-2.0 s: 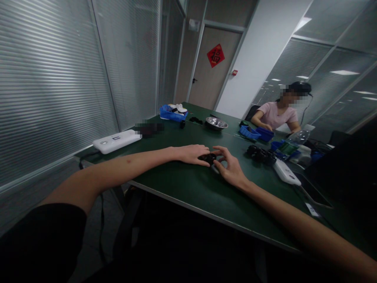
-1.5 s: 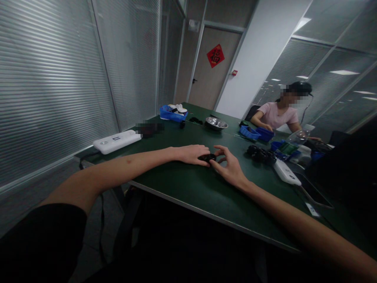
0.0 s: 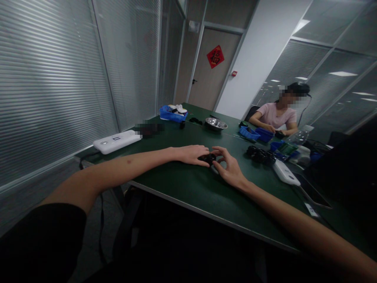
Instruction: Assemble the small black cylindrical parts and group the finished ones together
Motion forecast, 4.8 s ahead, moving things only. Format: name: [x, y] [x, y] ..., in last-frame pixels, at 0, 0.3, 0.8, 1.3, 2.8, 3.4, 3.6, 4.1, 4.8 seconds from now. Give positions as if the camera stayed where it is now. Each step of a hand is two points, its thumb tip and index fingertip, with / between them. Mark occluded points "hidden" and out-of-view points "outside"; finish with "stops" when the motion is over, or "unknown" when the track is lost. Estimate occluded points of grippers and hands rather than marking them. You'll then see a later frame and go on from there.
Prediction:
small black ring cap: [212, 158] [212, 157] [214, 153] [219, 158] [218, 159] [219, 159] [219, 159] [219, 159] [228, 149]
right hand: [214, 162]/[212, 149] [215, 160]/[213, 149] [218, 157]/[216, 148] [217, 161]/[215, 152] [216, 161]/[212, 154] [216, 161]/[212, 154] [217, 161]/[212, 154] [216, 161]/[212, 154] [232, 145]/[223, 147]

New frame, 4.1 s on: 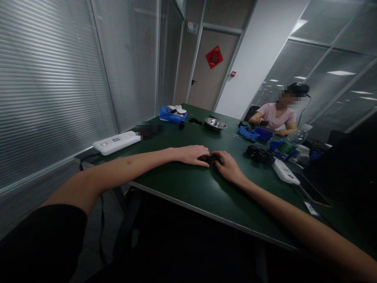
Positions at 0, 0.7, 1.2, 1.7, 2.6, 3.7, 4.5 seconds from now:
black cylindrical body: [205, 159] [206, 159] [206, 159] [206, 158] [227, 151] [250, 154] [252, 152]
small black ring cap: [219, 159] [227, 149] [214, 153] [212, 157] [229, 149] hidden [254, 149]
right hand: [216, 161]/[211, 154] [232, 145]/[222, 147] [217, 155]/[214, 149] [212, 161]/[208, 155] [226, 153]/[226, 148] [249, 151]/[252, 148] [210, 164]/[206, 153]

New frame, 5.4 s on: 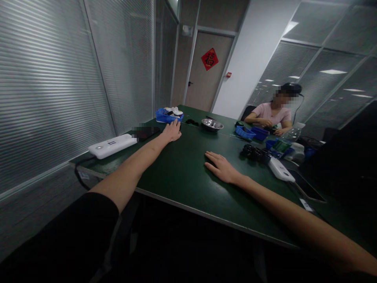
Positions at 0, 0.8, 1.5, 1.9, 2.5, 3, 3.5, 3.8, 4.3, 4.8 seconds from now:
left hand: [181, 132]/[181, 122] [179, 129]/[177, 127] [207, 160]/[207, 158] [208, 165]/[210, 163] [210, 167]/[209, 155] [210, 167]/[207, 160] stops
right hand: [205, 164]/[204, 154] [206, 164]/[204, 154] [209, 161]/[208, 153] [209, 161]/[211, 159] stops

